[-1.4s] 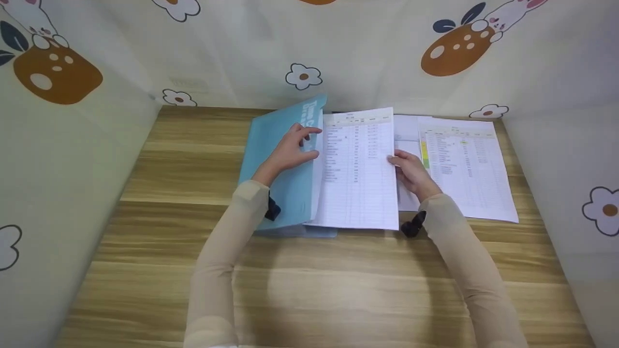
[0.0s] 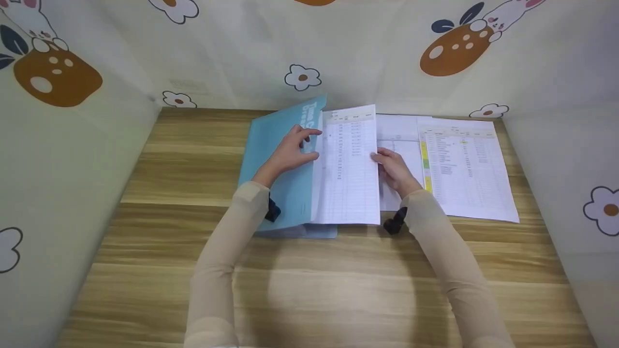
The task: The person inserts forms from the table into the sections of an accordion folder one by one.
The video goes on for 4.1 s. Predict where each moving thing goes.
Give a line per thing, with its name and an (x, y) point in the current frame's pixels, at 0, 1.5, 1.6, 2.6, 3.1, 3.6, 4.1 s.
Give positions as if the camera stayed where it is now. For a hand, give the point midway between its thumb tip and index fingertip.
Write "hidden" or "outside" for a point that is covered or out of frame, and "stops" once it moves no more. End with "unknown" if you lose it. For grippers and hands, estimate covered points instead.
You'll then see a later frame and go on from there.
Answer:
white form with printed table: (340, 166) (335, 172) (335, 172) (334, 168) (330, 168) (326, 168) (324, 171)
right hand: (367, 154) (355, 177) (356, 183) (348, 188) (333, 188) (325, 190) (322, 194)

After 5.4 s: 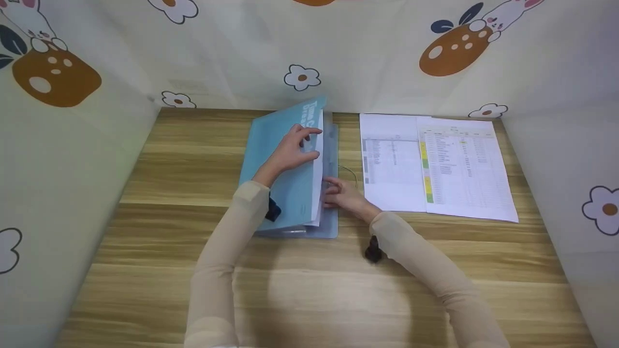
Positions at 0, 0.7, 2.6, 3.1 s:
right hand: (318, 191) (352, 167) unknown

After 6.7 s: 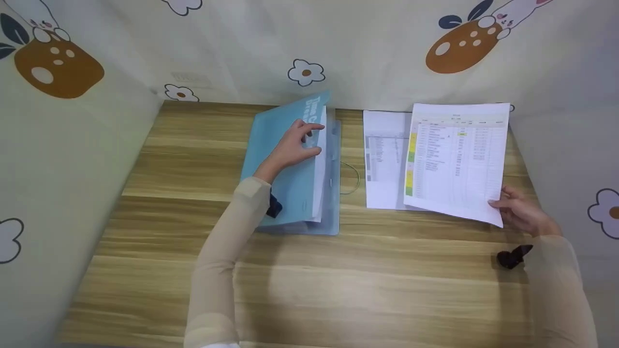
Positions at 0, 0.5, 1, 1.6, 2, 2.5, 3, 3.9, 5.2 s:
form with yellow and green side stripe: (457, 162) (438, 162) (420, 163) (401, 162) (391, 162) (386, 160) (388, 161) (387, 162) (380, 177)
right hand: (484, 197) (466, 199) (452, 196) (436, 196) (424, 195) (413, 197) (414, 198) (412, 201) (405, 211)

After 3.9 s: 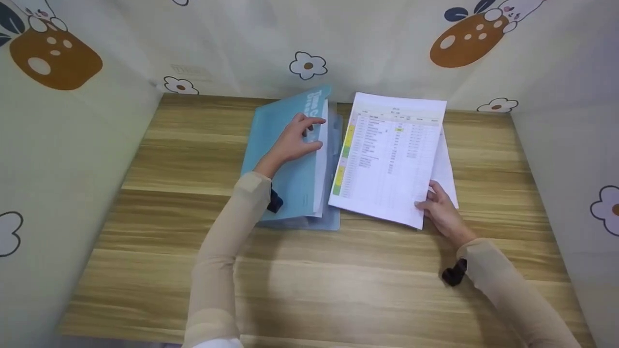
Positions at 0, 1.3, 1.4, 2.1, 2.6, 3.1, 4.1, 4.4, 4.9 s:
form with yellow and green side stripe: (389, 158) (381, 172) (381, 173) (372, 169) (371, 171) (366, 171) (359, 160) (356, 160) (354, 164)
right hand: (413, 196) (407, 206) (406, 208) (398, 204) (399, 208) (397, 205) (389, 192) (384, 194) (382, 198)

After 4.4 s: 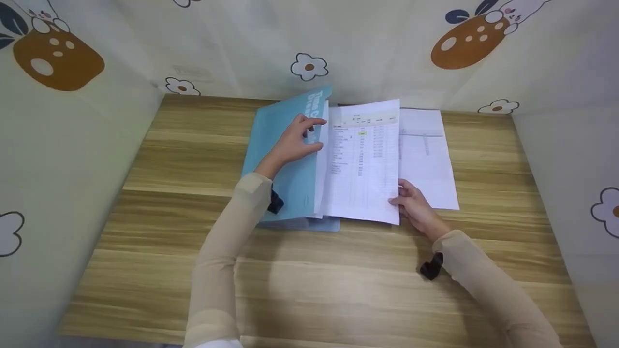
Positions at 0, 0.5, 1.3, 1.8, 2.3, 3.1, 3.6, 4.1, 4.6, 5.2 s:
form with yellow and green side stripe: (357, 161) (355, 165) (347, 164) (342, 164) (339, 164) (337, 165) (335, 165) (335, 166) (332, 163) (329, 165)
right hand: (385, 195) (383, 199) (374, 195) (365, 194) (357, 194) (344, 194) (337, 194) (339, 192) (333, 193) (328, 194)

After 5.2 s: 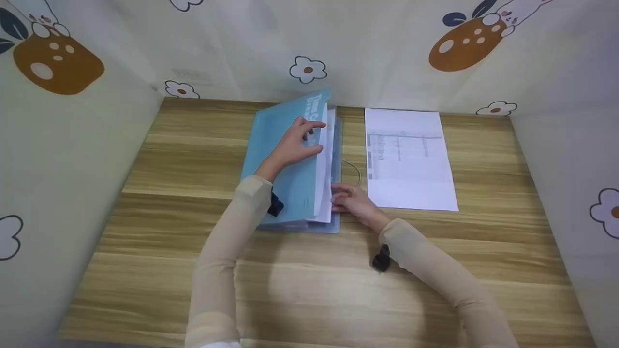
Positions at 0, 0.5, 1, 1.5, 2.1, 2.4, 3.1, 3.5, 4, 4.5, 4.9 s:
right hand: (328, 196) (326, 198) (324, 194) (324, 194) (349, 181) (374, 171) (428, 162) (444, 168) (447, 176) (446, 181) (447, 182)

